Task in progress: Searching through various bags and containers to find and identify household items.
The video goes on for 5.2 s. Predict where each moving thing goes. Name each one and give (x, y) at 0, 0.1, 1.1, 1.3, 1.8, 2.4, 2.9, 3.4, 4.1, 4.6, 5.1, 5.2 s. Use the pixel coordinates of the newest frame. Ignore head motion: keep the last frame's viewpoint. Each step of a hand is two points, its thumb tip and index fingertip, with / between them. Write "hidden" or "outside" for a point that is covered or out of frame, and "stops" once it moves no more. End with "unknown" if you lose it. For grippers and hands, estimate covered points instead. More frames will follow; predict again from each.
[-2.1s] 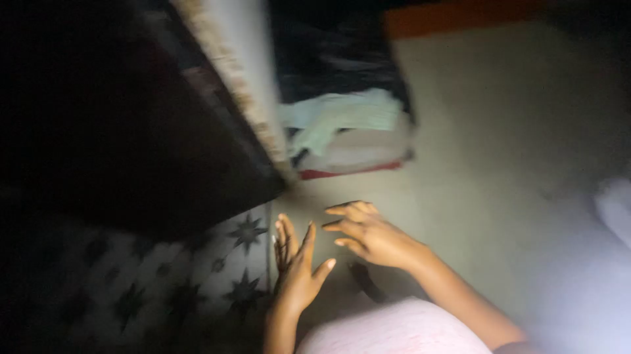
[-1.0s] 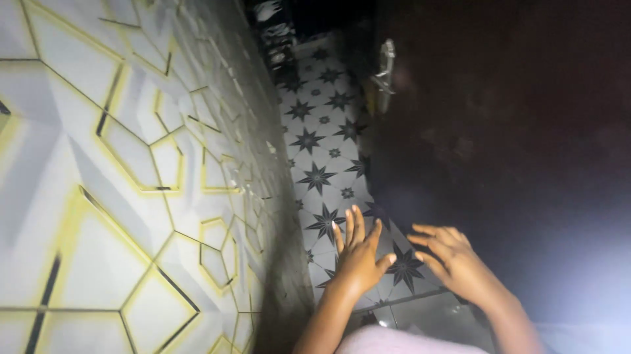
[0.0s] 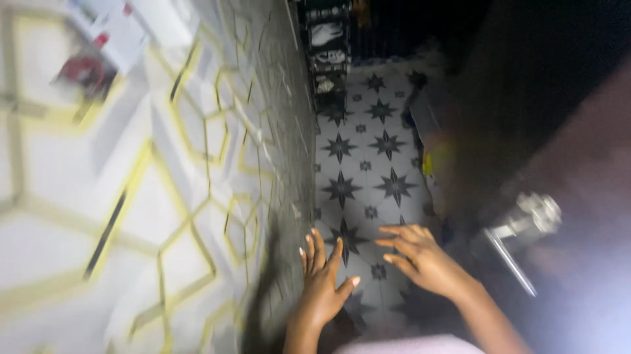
left hand: (357, 279)/(337, 237) (349, 231)/(331, 195) (371, 40)/(374, 15) (369, 30)/(370, 9) outside outside outside outside outside outside outside outside
right hand: (386, 262)/(377, 243) (379, 202)/(370, 185) outside outside outside outside outside outside outside outside outside outside

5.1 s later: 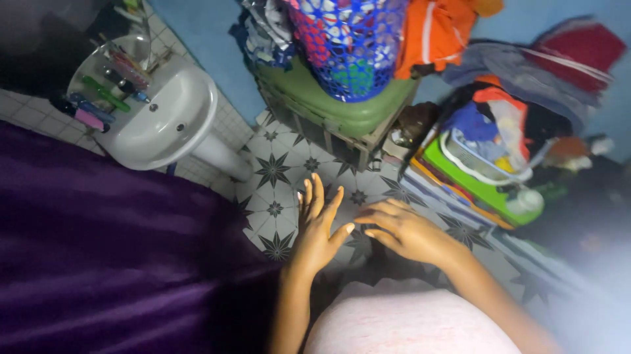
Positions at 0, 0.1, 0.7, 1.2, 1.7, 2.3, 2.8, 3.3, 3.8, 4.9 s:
small dark handbag: hidden hidden hidden hidden hidden hidden hidden (283, 50) (278, 43) (251, 43)
left hand: (352, 228)/(342, 189) (344, 204)/(332, 167) (295, 119)/(273, 93) (235, 70)/(220, 43) (210, 48)/(205, 22) (218, 36)/(217, 15) (215, 39)/(214, 19) (219, 40)/(221, 19) (215, 51)/(216, 30) (213, 48)/(212, 25)
right hand: (368, 240)/(360, 223) (353, 206)/(344, 191) (291, 96)/(278, 89) (243, 51)/(235, 42) (276, 44)/(295, 24) (297, 54)/(312, 47) (302, 55)/(308, 46) (282, 57)/(286, 52) (265, 29)/(283, 15) (255, 32)/(266, 22)

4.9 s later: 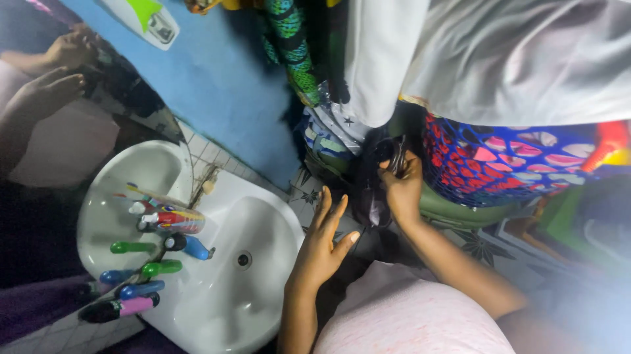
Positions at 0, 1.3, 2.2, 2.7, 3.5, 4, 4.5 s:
small dark handbag: (377, 185) outside outside outside outside outside outside
left hand: (359, 237)/(345, 197) outside outside outside outside outside outside
right hand: (381, 169)/(396, 154) outside outside outside outside outside outside

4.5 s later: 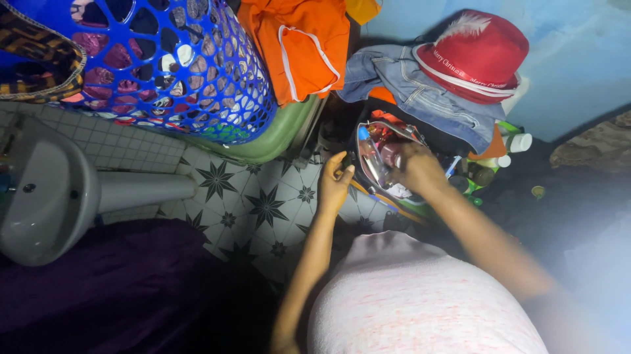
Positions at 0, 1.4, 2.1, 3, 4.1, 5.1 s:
pink bottle with white cap: (394, 155) (318, 165) (316, 159) (363, 185) (325, 172) (324, 172)
clear bottle with blue cap: (365, 142) (365, 142) (404, 127) (356, 151) (327, 148) (325, 146)
left hand: (355, 168)/(345, 153) (292, 176)/(316, 166) (318, 172)/(323, 143) (370, 208)/(370, 172) (331, 186)/(330, 159) (330, 183)/(329, 158)
right hand: (393, 174)/(398, 156) (370, 155)/(379, 142) (411, 142)/(402, 115) (382, 164)/(367, 144) (393, 172)/(391, 161) (394, 186)/(393, 166)

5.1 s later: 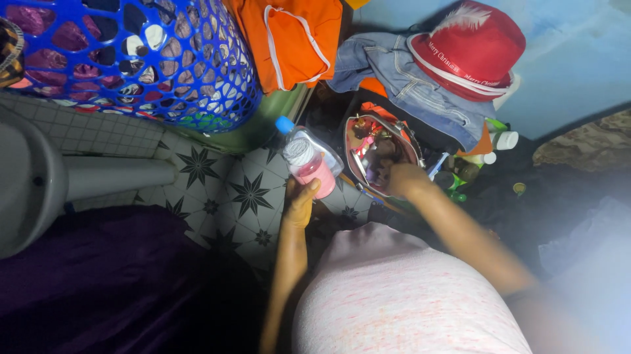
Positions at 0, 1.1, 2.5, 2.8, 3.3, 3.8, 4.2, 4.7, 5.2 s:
pink bottle with white cap: (310, 169) (329, 181) (333, 196) (298, 215) (166, 275) (69, 331) (40, 324) outside outside
clear bottle with blue cap: (312, 144) (345, 151) (349, 164) (308, 181) (169, 243) (60, 303) (25, 299) outside outside
small frosted glass bottle: hidden (428, 174) (432, 198) (404, 210) (301, 238) (210, 275) (151, 262) (77, 204) (81, 137)
crumpled printed paper: hidden (393, 161) (396, 176) (360, 197) (239, 251) (136, 277) (89, 268) (8, 213) (57, 135)
left hand: (316, 183)/(315, 155) (323, 205)/(334, 164) (328, 225)/(336, 172) (296, 243)/(299, 190) (161, 309)/(171, 251) outside/(79, 300) (31, 353)/(42, 302) outside outside/(1, 149)
right hand: (380, 183)/(381, 162) (415, 147)/(416, 139) (410, 177)/(400, 158) (375, 192)/(365, 173) (269, 217)/(270, 213) (168, 262)/(178, 247) (119, 252)/(126, 239) (38, 190)/(45, 183) (56, 129)/(65, 117)

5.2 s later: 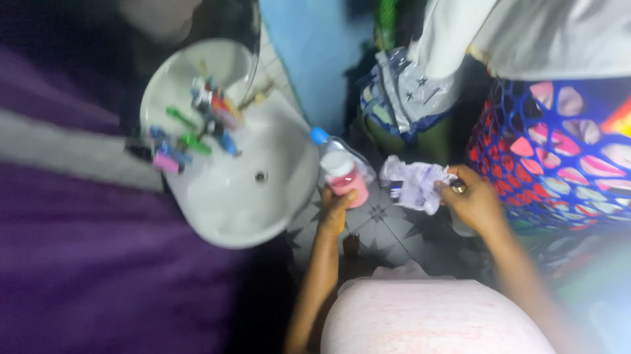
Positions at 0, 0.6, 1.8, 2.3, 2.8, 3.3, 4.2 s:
pink bottle with white cap: (344, 179) (407, 140) hidden hidden hidden (438, 122) (438, 122)
clear bottle with blue cap: (340, 151) (402, 118) hidden hidden hidden hidden hidden
small frosted glass bottle: (460, 205) (466, 204) (489, 237) (482, 222) (475, 210) (431, 172) (434, 160)
crumpled printed paper: (414, 185) (435, 193) (457, 222) (449, 207) (444, 195) (394, 146) (377, 131)
left hand: (348, 193)/(341, 169) (407, 157)/(411, 138) (445, 138)/(453, 125) (438, 150)/(434, 132) (432, 140)/(429, 135) (387, 148)/(388, 144) (369, 132)/(372, 130)
right hand: (438, 185)/(443, 176) (449, 199)/(463, 192) (473, 228)/(488, 225) (469, 213)/(481, 211) (459, 202)/(473, 199) (429, 148)/(431, 154) (423, 161)/(436, 158)

